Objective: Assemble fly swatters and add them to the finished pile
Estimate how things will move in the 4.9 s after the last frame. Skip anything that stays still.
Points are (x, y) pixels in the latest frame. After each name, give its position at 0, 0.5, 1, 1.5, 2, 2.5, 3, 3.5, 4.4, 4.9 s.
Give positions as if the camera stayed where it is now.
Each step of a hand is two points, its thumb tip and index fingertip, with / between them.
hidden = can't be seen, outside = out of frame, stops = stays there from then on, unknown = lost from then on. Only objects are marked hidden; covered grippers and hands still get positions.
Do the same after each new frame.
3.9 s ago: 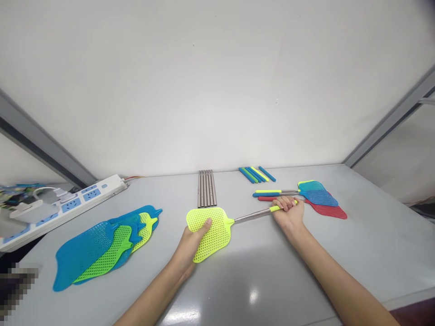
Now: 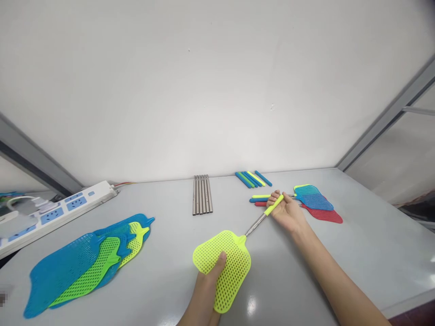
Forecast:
right hand: (281, 193)/(281, 193) (281, 200)/(286, 207) (281, 200)/(285, 209) (279, 202)/(284, 210) (277, 201)/(282, 208) (276, 201)/(282, 209) (277, 200)/(280, 208) (278, 200)/(281, 208) (279, 202)/(283, 209) (279, 204)/(283, 209)

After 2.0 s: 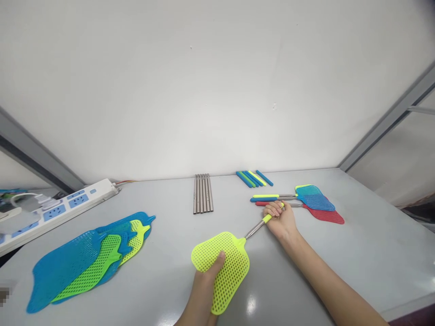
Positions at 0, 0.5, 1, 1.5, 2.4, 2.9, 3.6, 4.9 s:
yellow fly swatter with metal shaft: (243, 241) (243, 241) (243, 240) (243, 240) (244, 239) (243, 237) (240, 236) (240, 231)
left hand: (226, 249)/(225, 244) (225, 250)/(223, 244) (225, 248)/(225, 243) (226, 247)/(228, 244) (224, 245)/(225, 239) (222, 245)/(225, 237) (218, 244)/(223, 236) (218, 244)/(221, 233)
right hand: (278, 201)/(283, 209) (278, 201)/(283, 209) (278, 200)/(282, 208) (280, 200)/(282, 208) (280, 203)/(284, 209) (280, 205)/(284, 210) (281, 201)/(283, 207) (279, 194)/(273, 199)

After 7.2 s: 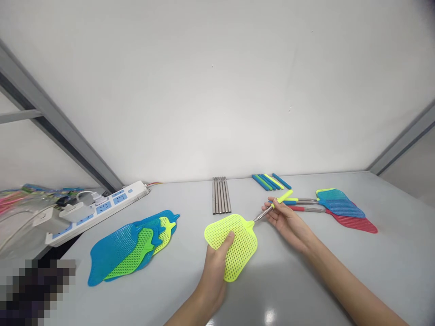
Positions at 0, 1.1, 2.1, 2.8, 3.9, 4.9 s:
yellow fly swatter with metal shaft: (251, 224) (251, 221) hidden (350, 209) (335, 193) (327, 197)
left hand: (233, 233)/(232, 224) (233, 231)/(232, 224) (236, 236)/(248, 236) (235, 235)/(248, 237) (239, 235)/(248, 238) (240, 237)/(250, 243)
right hand: (277, 202)/(271, 198) (267, 210)/(260, 204) unknown

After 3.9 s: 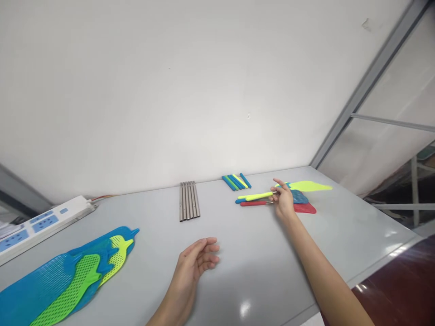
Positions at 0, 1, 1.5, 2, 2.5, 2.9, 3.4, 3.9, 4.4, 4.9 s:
yellow fly swatter with metal shaft: (287, 187) (282, 191) (284, 195) (279, 197) stops
blue fly swatter head: (31, 292) (31, 292) (31, 292) (31, 292) (31, 292) (31, 292) (39, 297) (86, 262) (112, 246) (150, 240)
left hand: (206, 240)/(216, 241) (206, 241)/(217, 245) (206, 242)/(218, 246) (207, 242)/(218, 247) (208, 245)/(221, 251) (169, 225)/(173, 224) (130, 234)/(114, 237) (157, 237)/(139, 231) (169, 235)/(149, 230) (201, 249)/(189, 234)
right hand: (276, 189)/(275, 180) (270, 195)/(266, 191) (267, 195)/(267, 197) (269, 194)/(270, 200) (270, 192)/(271, 196) (246, 200)/(251, 208) (244, 202)/(244, 209) (239, 204)/(240, 213) (238, 206)/(238, 215) (230, 212)/(224, 217)

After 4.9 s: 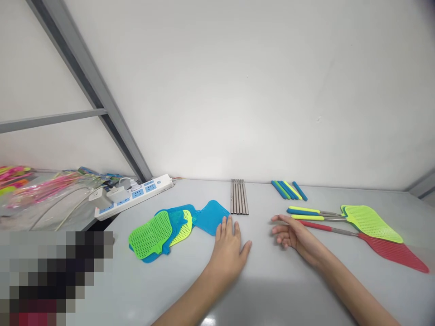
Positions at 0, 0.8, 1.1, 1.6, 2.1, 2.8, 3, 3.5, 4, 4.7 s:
blue fly swatter head: (211, 217) (213, 222) (215, 224) (219, 227) (224, 230) (221, 228) (223, 229) (228, 234) (234, 238) (228, 249)
metal rod: (246, 197) (248, 198) (247, 198) (252, 197) (258, 195) (256, 195) (258, 198) (293, 247) (324, 285) (292, 245)
left hand: (250, 240)/(238, 223) (255, 247)/(244, 227) (256, 250)/(248, 229) (259, 255)/(252, 232) (261, 257)/(258, 236) (250, 243)/(249, 225) (247, 239)/(241, 219) (250, 245)/(241, 220) (256, 259)/(246, 224) (257, 257)/(242, 233)
right hand: (283, 216)/(274, 219) (269, 207)/(262, 204) (270, 207)/(260, 203) (272, 205)/(266, 203) (274, 206)/(273, 199) (273, 207)/(269, 204) (277, 214)/(271, 207) (351, 260)/(328, 250) (329, 272)/(315, 259) (321, 252)/(319, 255)

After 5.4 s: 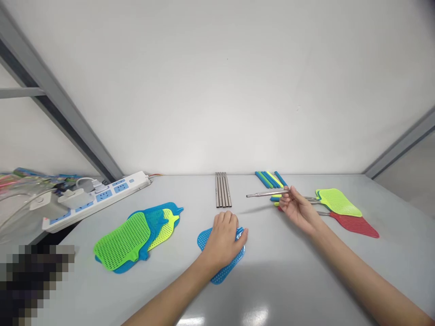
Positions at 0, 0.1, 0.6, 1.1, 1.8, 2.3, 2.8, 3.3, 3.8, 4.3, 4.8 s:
blue fly swatter head: (221, 251) (221, 248) (221, 248) (224, 244) (225, 241) (223, 235) (219, 234) (216, 242) (216, 248) stops
metal rod: (268, 193) (272, 188) (264, 210) (264, 212) (261, 210) (261, 204) (263, 204) (264, 212) (267, 216) stops
left hand: (245, 229)/(239, 232) (246, 227)/(240, 230) (247, 229)/(239, 235) (247, 230)/(240, 233) (240, 221)/(240, 229) (238, 214)/(237, 224) (235, 212)/(233, 221) (234, 217)/(233, 227) (238, 226)/(234, 237) (240, 228)/(234, 238) (244, 231)/(238, 238)
right hand: (290, 189)/(287, 189) (286, 185)/(284, 187) (278, 190)/(273, 193) (281, 191)/(274, 196) (281, 191)/(274, 196) (285, 190)/(278, 195) (279, 193)/(271, 200) (273, 198)/(265, 208) (271, 202)/(266, 212) (269, 204)/(265, 214) (267, 205)/(265, 218)

